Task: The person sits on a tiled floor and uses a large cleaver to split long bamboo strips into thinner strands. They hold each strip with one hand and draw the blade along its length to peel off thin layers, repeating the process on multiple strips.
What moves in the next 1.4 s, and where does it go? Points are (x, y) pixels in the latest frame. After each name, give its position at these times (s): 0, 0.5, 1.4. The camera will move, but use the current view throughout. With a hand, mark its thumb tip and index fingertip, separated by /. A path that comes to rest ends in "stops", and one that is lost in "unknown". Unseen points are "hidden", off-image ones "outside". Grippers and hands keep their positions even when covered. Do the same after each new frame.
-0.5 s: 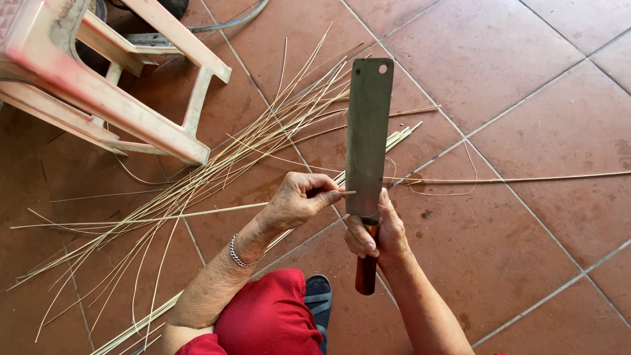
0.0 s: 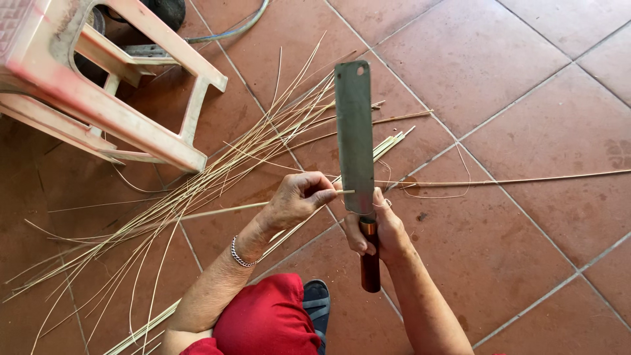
long bamboo strip: (202, 214) (203, 225) (209, 225)
left hand: (337, 194)/(337, 194) (340, 195)/(336, 199) (347, 187)/(341, 174)

